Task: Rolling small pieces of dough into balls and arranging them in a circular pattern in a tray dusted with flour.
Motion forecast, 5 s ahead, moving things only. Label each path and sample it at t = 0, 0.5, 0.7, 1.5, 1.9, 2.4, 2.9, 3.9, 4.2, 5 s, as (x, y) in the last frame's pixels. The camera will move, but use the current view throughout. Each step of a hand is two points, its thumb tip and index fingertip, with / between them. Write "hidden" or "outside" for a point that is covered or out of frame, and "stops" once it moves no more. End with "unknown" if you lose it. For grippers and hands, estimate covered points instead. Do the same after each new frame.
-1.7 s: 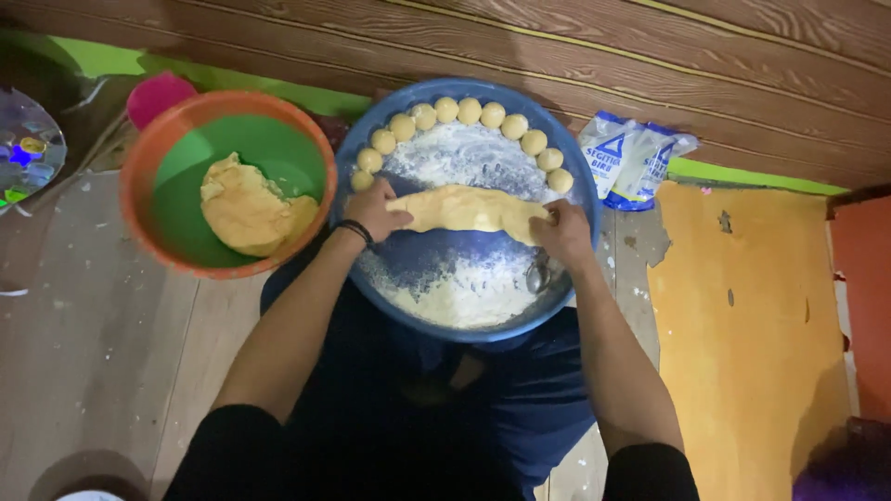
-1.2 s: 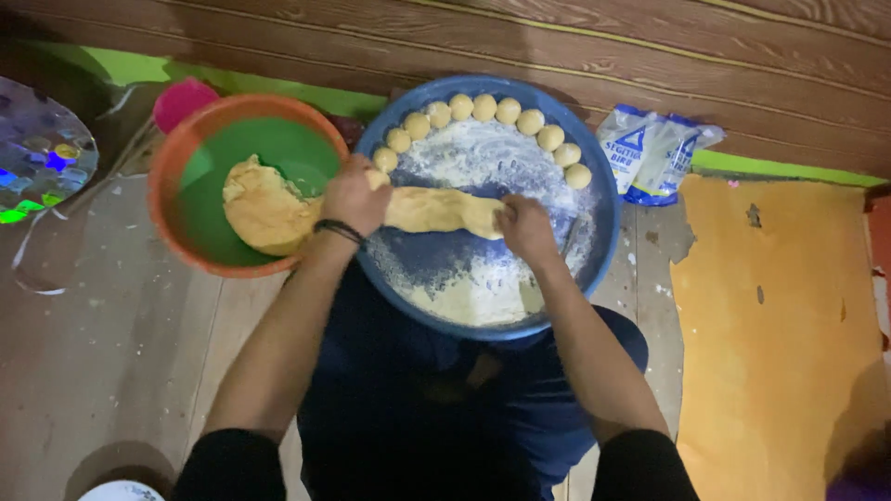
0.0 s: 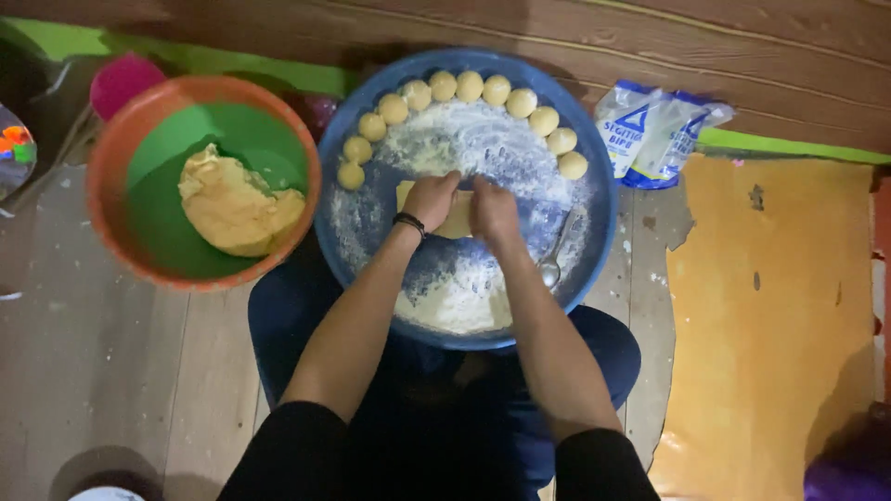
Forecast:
smooth piece of yellow dough: (459, 214) (459, 205) (459, 209) (448, 197) (450, 203) (455, 208) (457, 194) (450, 195) (456, 195) (451, 213)
left hand: (455, 168)/(449, 204) (428, 156)/(428, 183) (430, 166)/(428, 182) (449, 167)/(453, 187) (453, 165)/(457, 184) (462, 185)/(455, 197) (434, 159)/(435, 183) (432, 216)/(426, 196) (426, 213)/(428, 199) (450, 236)/(445, 222)
right hand: (478, 183)/(472, 204) (499, 165)/(498, 198) (499, 171)/(497, 198) (463, 162)/(457, 182) (452, 171)/(456, 194) (463, 165)/(474, 182) (495, 161)/(491, 181) (469, 224)/(472, 205) (483, 230)/(479, 214) (463, 231)/(459, 211)

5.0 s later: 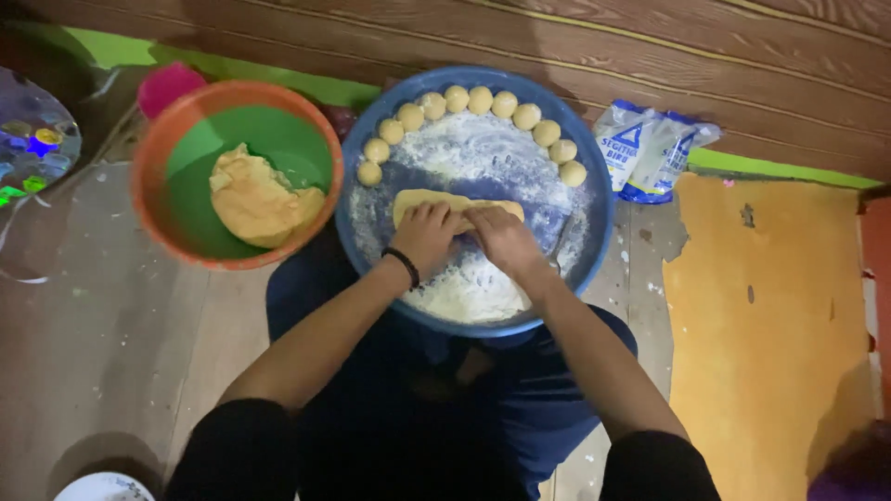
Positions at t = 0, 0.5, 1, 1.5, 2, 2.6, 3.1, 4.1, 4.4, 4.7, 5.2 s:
left hand: (458, 232)/(454, 220) (460, 211)/(449, 201) (454, 174)/(440, 183) (447, 179)/(447, 164) (472, 190)/(461, 188) (452, 204)/(435, 171) (463, 230)/(457, 181) (457, 212)/(463, 182) (459, 214)/(456, 190) (440, 219)/(443, 178) (447, 215)/(426, 193)
right hand: (470, 228)/(467, 210) (465, 198)/(473, 198) (470, 186)/(476, 184) (475, 176)/(479, 176) (489, 170)/(480, 182) (461, 198)/(480, 182) (456, 227)/(469, 184) (459, 227)/(467, 184) (460, 222)/(478, 200) (481, 227)/(496, 192) (492, 222)/(510, 215)

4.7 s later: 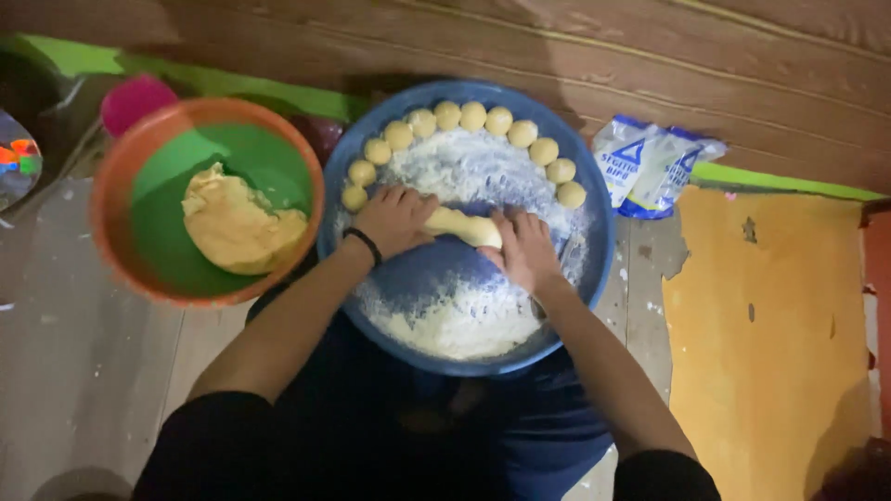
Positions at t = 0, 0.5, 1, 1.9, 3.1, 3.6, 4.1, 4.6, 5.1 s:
smooth piece of yellow dough: (457, 224) (462, 222) (460, 229) (467, 221) (457, 221) (445, 219) (446, 205) (477, 211) (487, 214)
left hand: (433, 237)/(436, 194) (440, 234)/(417, 211) (424, 242)/(413, 217) (395, 217)/(383, 204) (353, 214)/(355, 190) (338, 205)/(339, 181) (524, 196)/(530, 184) (448, 245)/(456, 187) (462, 241)/(478, 173)
right hand: (477, 248)/(492, 210) (489, 242)/(507, 233) (485, 249)/(503, 216) (544, 237)/(548, 217) (577, 239)/(575, 215) (575, 242)/(571, 213) (505, 234)/(518, 202) (522, 240)/(527, 217) (501, 255)/(525, 194)

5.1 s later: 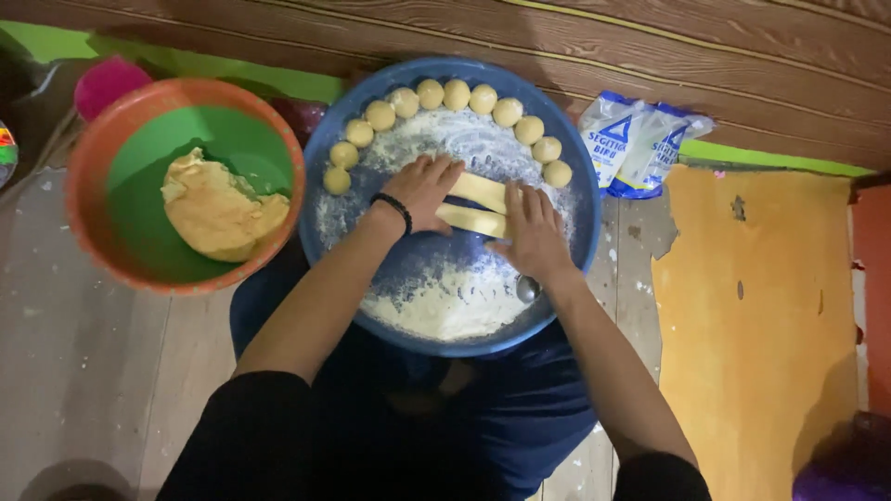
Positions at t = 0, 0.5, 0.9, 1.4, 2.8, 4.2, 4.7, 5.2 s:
smooth piece of yellow dough: (473, 205) (463, 221) (445, 231) (454, 224) (446, 226) (469, 214) (466, 208) (464, 198)
left hand: (449, 231)/(464, 163) (444, 229)/(425, 199) (390, 248)/(387, 206) (394, 208)/(377, 204) (366, 195)/(349, 198) (459, 222)/(466, 189) (455, 233)/(466, 175) (444, 214)/(436, 179)
right hand: (487, 245)/(511, 184) (499, 242)/(506, 221) (518, 253)/(513, 230) (517, 220)/(518, 207) (532, 215)/(537, 211) (461, 242)/(488, 188) (469, 233)/(485, 193) (477, 222)/(493, 192)

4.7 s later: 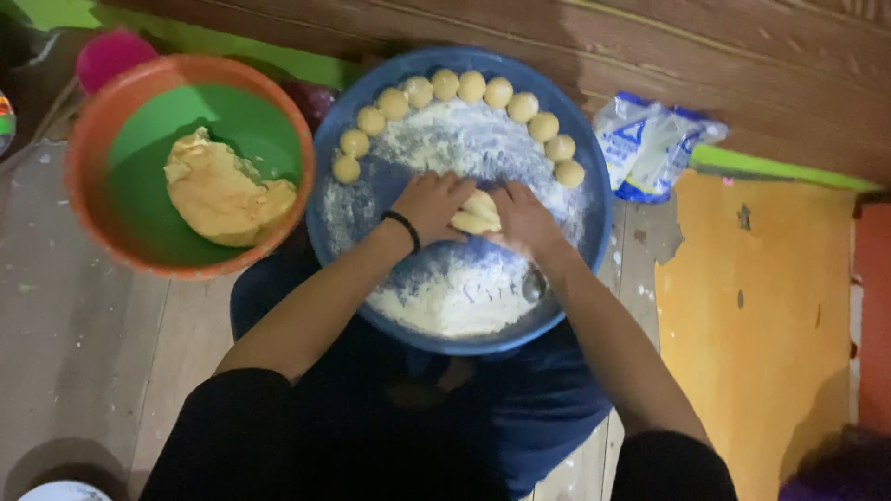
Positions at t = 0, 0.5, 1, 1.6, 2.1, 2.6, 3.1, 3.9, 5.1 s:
smooth piece of yellow dough: (475, 213) (473, 204) (473, 226) (471, 230) (473, 226) (464, 217) (460, 215) (452, 217) (479, 224)
left hand: (462, 238)/(477, 180) (452, 218)/(446, 182) (446, 235)/(433, 223) (425, 232)/(410, 201) (424, 224)/(414, 200) (400, 199)/(389, 190) (390, 196)/(380, 188) (382, 190)/(362, 178) (482, 249)/(487, 194)
right hand: (476, 238)/(494, 198) (486, 229)/(503, 198) (517, 230)/(521, 208) (516, 241)/(523, 221) (531, 242)/(540, 221) (521, 222)/(526, 208) (529, 222)/(533, 209) (517, 226)/(533, 216) (489, 235)/(497, 193)

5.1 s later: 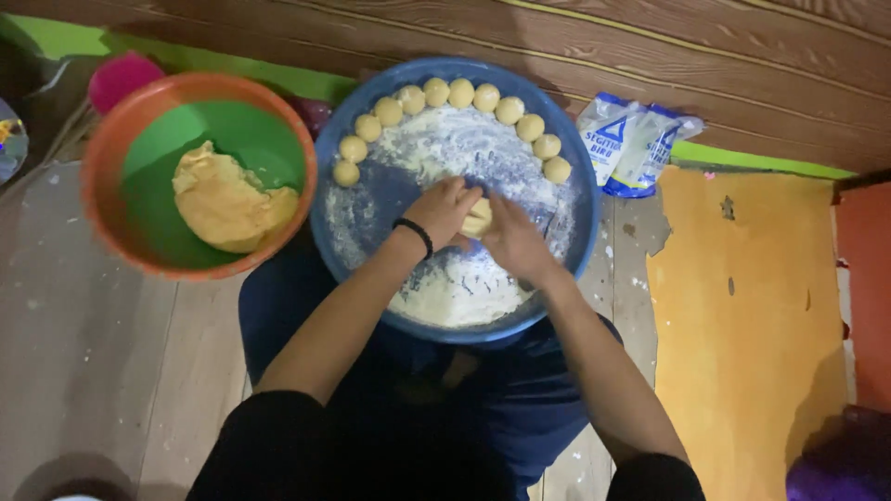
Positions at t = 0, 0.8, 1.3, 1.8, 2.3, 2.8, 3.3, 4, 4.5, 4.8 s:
smooth piece of yellow dough: (476, 218) (469, 218) (459, 221) (459, 214) (462, 209) (468, 206) (468, 220) (454, 209) (445, 208) (445, 205)
left hand: (480, 240)/(482, 190) (457, 230)/(455, 202) (467, 257)/(461, 187) (461, 247)/(459, 192) (463, 243)/(478, 184) (471, 226)/(464, 183) (450, 240)/(458, 199) (445, 230)/(444, 180) (435, 217)/(442, 186) (437, 214)/(444, 177)
right hand: (486, 229)/(492, 190) (486, 237)/(485, 208) (465, 244)/(471, 197) (457, 239)/(468, 198) (458, 234)/(474, 182) (463, 220)/(477, 187) (469, 235)/(486, 209) (466, 239)/(470, 180) (447, 234)/(452, 187) (451, 222)/(464, 199)

